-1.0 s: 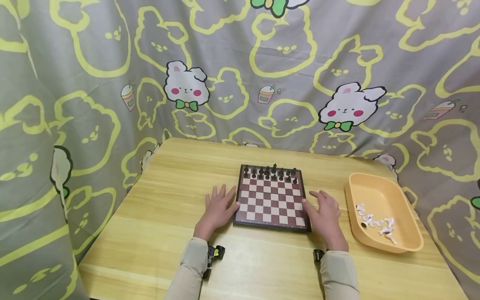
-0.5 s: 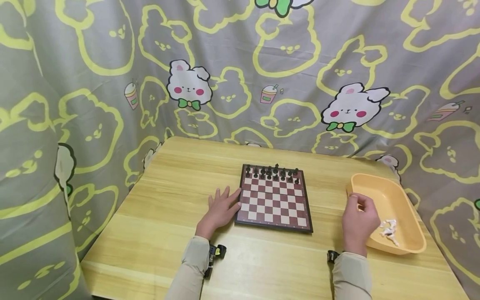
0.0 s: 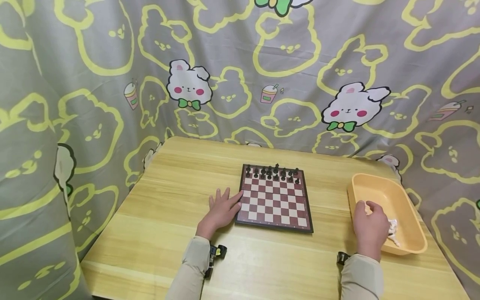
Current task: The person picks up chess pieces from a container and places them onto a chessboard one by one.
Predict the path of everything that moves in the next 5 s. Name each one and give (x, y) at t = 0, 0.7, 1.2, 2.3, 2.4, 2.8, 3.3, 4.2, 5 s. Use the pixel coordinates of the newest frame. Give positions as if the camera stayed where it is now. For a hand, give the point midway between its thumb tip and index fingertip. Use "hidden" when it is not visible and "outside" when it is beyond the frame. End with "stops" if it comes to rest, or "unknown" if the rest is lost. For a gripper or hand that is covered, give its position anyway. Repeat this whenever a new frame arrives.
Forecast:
right hand: (371, 204) (361, 204) (359, 205) (357, 206) (357, 206) (357, 206) (362, 205) (369, 205) (380, 204)

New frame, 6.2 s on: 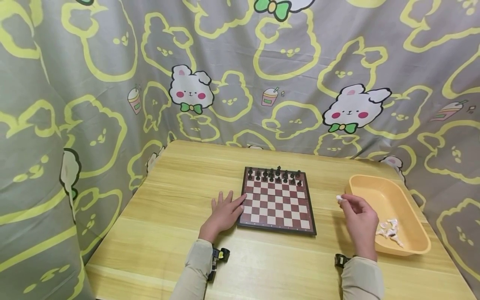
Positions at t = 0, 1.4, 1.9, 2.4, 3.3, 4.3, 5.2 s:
white chess pawn: (340, 198) (319, 212) (315, 215) (315, 217) (309, 212) stops
right hand: (345, 199) (322, 208) (318, 210) (317, 210) (312, 211) (308, 211) (308, 211)

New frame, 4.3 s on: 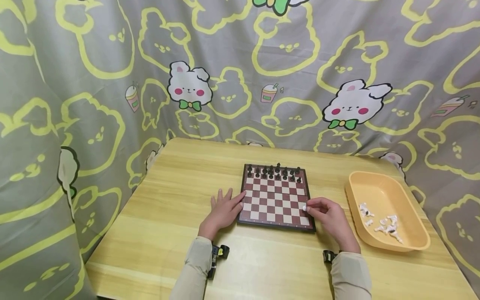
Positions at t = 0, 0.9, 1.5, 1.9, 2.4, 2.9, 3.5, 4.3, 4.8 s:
right hand: (308, 208) (308, 208) (307, 209) (307, 211) (307, 212) (306, 212) (306, 211) (361, 193) (359, 202)

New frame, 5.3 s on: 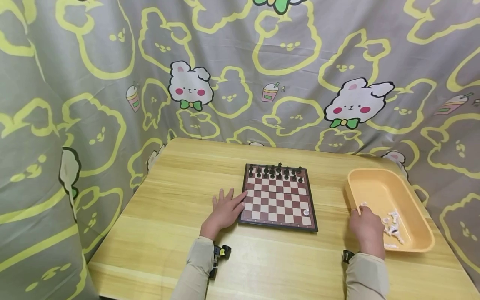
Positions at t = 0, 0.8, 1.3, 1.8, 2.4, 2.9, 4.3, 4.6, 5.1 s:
tall white chess piece: hidden hidden hidden hidden (374, 206) (358, 204) (325, 226) stops
right hand: (362, 208) (363, 210) (366, 207) (370, 205) (376, 202) (366, 197) (341, 211) (332, 231) (320, 221)

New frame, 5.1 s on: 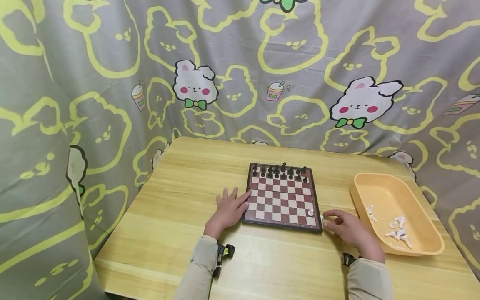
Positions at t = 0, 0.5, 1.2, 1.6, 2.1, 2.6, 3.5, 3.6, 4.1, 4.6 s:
tall white chess piece: (325, 222) (324, 219) (325, 223) (326, 226) (331, 223) (341, 208) (333, 195) (332, 194) (318, 197) (305, 200)
right hand: (325, 222) (324, 218) (326, 225) (327, 226) (333, 222) (341, 207) (337, 197) (335, 196) (325, 197) (311, 199)

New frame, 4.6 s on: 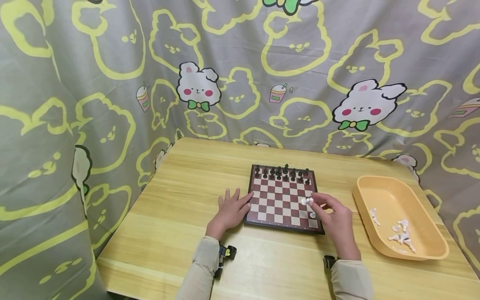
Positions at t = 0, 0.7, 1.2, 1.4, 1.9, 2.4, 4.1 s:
tall white chess piece: (307, 201) (290, 209) (286, 218) (286, 218) (282, 215) (281, 221) (279, 220)
right hand: (313, 201) (295, 207) (287, 217) (285, 216) (285, 213) (282, 220) (281, 218)

